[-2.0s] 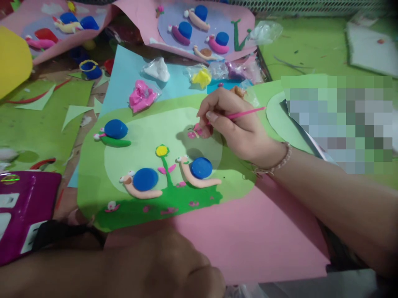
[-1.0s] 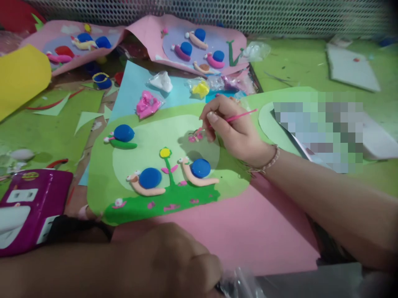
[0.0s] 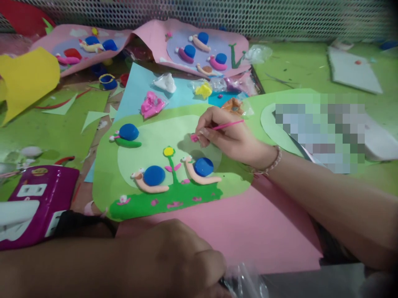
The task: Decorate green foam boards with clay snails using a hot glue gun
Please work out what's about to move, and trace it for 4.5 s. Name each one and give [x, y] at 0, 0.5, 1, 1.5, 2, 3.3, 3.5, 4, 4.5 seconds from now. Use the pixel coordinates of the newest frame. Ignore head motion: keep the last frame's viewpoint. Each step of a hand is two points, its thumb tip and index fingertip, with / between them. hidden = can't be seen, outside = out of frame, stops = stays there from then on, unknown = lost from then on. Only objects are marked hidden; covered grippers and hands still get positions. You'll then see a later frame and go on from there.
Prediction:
pink clay sculpting tool: [222, 127] [221, 128] [222, 127] [227, 119] [242, 131] [250, 98] [244, 102] [228, 110] [220, 112]
black clay in clear plastic bag: [240, 283] [240, 284] [240, 286] [240, 288] [206, 223] [221, 77] [216, 73] [223, 77] [223, 77]
left hand: outside/[203, 288] outside/[200, 286] outside/[200, 288] [234, 297]/[207, 284] [203, 202]/[204, 205] [219, 270]/[233, 224] [219, 279]/[232, 227] [220, 288]/[233, 230] [220, 282]/[230, 220]
right hand: [202, 130]/[202, 135] [197, 133]/[202, 135] [199, 133]/[201, 131] [213, 116]/[208, 126] [220, 126]/[212, 143] [232, 88]/[226, 69] [232, 87]/[219, 82] [212, 107]/[203, 93] [211, 112]/[200, 106]

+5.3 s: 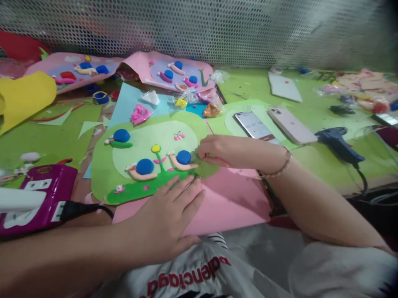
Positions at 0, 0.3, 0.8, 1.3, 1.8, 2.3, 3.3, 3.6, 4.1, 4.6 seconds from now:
pink clay sculpting tool: [219, 160] [219, 160] [217, 162] [222, 166] [227, 176] [249, 171] [220, 153] [217, 152] stops
left hand: [201, 240]/[204, 194] [201, 240]/[205, 193] [200, 239]/[205, 194] [201, 240]/[204, 194] [203, 240]/[204, 194] [202, 240]/[203, 195] [201, 239]/[204, 194] [203, 239]/[205, 194] [203, 240]/[202, 189] [207, 251]/[193, 182]
right hand: [208, 158]/[208, 165] [205, 160]/[205, 167] [206, 159]/[207, 168] [213, 165]/[221, 172] [208, 171]/[216, 178] [242, 191]/[241, 194] [208, 155]/[198, 163] [204, 156]/[198, 164] [198, 154]/[197, 160] [198, 156]/[197, 163]

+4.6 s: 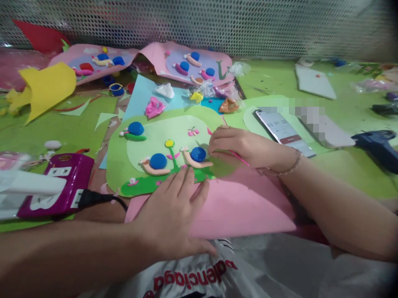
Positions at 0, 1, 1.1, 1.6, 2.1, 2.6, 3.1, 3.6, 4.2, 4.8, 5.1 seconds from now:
pink clay sculpting tool: [233, 153] [233, 153] [233, 153] [233, 153] [234, 152] [233, 152] [235, 154] [234, 152] [229, 152] [226, 161] [230, 157]
left hand: [220, 255]/[206, 181] [219, 246]/[206, 182] [218, 245]/[207, 182] [219, 243]/[206, 182] [211, 237]/[214, 210] [208, 231]/[209, 204] [212, 267]/[229, 251] [207, 266]/[210, 264] [211, 273]/[204, 272] [208, 269]/[202, 270] [209, 268]/[200, 270]
right hand: [215, 154]/[212, 161] [215, 152]/[215, 160] [216, 153]/[215, 160] [216, 153]/[214, 160] [215, 153]/[215, 160] [215, 153]/[213, 160] [215, 151]/[216, 160] [215, 152]/[215, 159] [213, 155]/[207, 156] [215, 157]/[195, 160] [217, 155]/[201, 157]

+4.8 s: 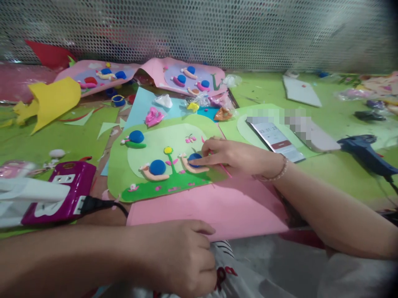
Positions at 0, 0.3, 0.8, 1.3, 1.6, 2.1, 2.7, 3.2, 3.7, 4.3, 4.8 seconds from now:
pink clay sculpting tool: [221, 166] [225, 162] [224, 160] [224, 155] [222, 153] [220, 168] [222, 126] hidden hidden hidden hidden
left hand: [207, 273]/[201, 275] [208, 272]/[199, 274] [211, 279]/[201, 279] [213, 243]/[215, 199] [213, 242]/[214, 199] [213, 242]/[215, 197] [211, 240]/[214, 197] [154, 186]/[142, 174] [118, 174]/[111, 156] [116, 155]/[103, 135] [106, 159]/[105, 164]
right hand: [212, 162]/[193, 165] [212, 160]/[198, 163] [207, 162]/[195, 157] [211, 152]/[203, 158] [210, 153]/[199, 155] [207, 173]/[188, 163] [219, 126]/[210, 122] [229, 122]/[223, 119] [262, 120]/[270, 123] [253, 145]/[285, 118] [258, 145]/[283, 122]

